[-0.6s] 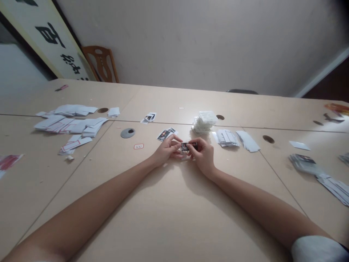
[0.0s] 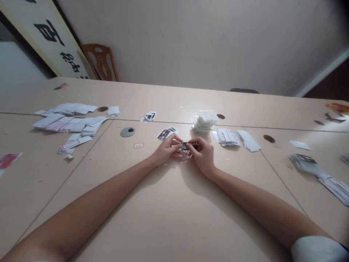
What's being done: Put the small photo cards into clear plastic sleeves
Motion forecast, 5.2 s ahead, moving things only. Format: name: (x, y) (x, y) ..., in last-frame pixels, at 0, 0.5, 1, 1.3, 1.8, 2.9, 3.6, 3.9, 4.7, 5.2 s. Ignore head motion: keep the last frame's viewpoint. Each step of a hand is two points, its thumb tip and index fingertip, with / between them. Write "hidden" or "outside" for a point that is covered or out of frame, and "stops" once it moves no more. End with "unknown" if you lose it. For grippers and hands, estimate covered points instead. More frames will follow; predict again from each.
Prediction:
right hand: (188, 144)/(189, 144) (188, 143)/(189, 144) (189, 143)/(189, 144) (189, 143)/(189, 144) (188, 143)/(189, 144) (188, 143)/(189, 145) (190, 141)/(189, 144) (191, 140)/(190, 144) (193, 139)/(195, 144) (194, 138)/(195, 144)

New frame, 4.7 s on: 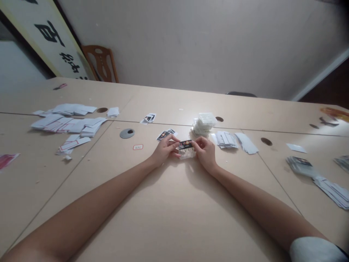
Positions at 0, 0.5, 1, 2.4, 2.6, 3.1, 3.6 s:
dark photo sticker card: (186, 144) (185, 144) (185, 144) (183, 140) (185, 140) (184, 140) (193, 134)
clear plastic sleeve packet: (187, 150) (186, 149) (186, 149) (183, 147) (185, 146) (187, 143) (195, 138)
left hand: (183, 143)/(178, 143) (182, 143)/(177, 143) (182, 143)/(177, 143) (183, 146)/(176, 139) (182, 144)/(176, 138) (184, 148)/(176, 145) (169, 141)/(169, 135)
right hand: (193, 141)/(195, 146) (193, 141)/(194, 146) (193, 141)/(194, 147) (190, 142)/(193, 141) (191, 141)/(192, 140) (181, 152)/(188, 134) (188, 144)/(199, 128)

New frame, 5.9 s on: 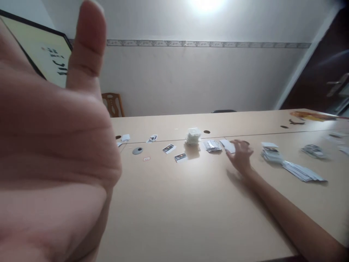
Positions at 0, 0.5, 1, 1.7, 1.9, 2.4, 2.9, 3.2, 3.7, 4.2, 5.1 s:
right hand: (230, 149)/(232, 143) (186, 160)/(185, 152) (185, 160)/(185, 156) (190, 150)/(190, 154) (190, 149)/(192, 154) (186, 154)/(186, 155) (185, 155)/(185, 155) (186, 155)/(186, 156) (185, 156)/(186, 157) stops

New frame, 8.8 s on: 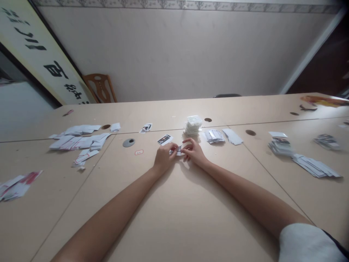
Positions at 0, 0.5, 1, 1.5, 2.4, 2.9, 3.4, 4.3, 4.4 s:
dark photo sticker card: (177, 150) (178, 150) (177, 148) (177, 145) (175, 146) (174, 144) (172, 144) stops
left hand: (176, 150)/(179, 149) (176, 149)/(179, 145) (174, 146)/(175, 141) (173, 143)/(173, 141) (177, 148)/(175, 144) (174, 148)/(173, 141) (172, 147)/(171, 142) (172, 148)/(174, 144) (172, 148)/(174, 143)
right hand: (180, 150)/(183, 144) (183, 153)/(183, 144) (185, 153)/(183, 144) (185, 151)/(183, 145) (182, 147)/(184, 146) (182, 148)/(185, 149) (182, 149)/(185, 150) (188, 145)/(189, 147) (188, 145)/(190, 146)

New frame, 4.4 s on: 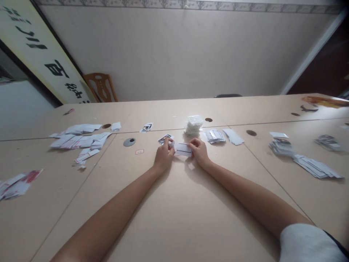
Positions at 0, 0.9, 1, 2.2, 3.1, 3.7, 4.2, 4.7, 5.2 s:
dark photo sticker card: (171, 145) (171, 144) (170, 143) (172, 142) (182, 149) (184, 143) (206, 116) (201, 115) (198, 112)
white sticker backing paper: (184, 150) (192, 142) (194, 140) (207, 134) (215, 135) stops
left hand: (173, 147)/(174, 143) (173, 145)/(172, 140) (171, 144)/(171, 140) (173, 145)/(173, 143) (177, 151)/(184, 148) (177, 151)/(185, 145) (179, 154)/(182, 151) stops
right hand: (189, 144)/(190, 146) (197, 139)/(198, 142) (200, 138)/(200, 140) (201, 134)/(204, 132) (183, 147)/(184, 148) (188, 142)/(190, 144) (198, 137)/(206, 122) (200, 127)/(200, 118) (199, 126)/(200, 115)

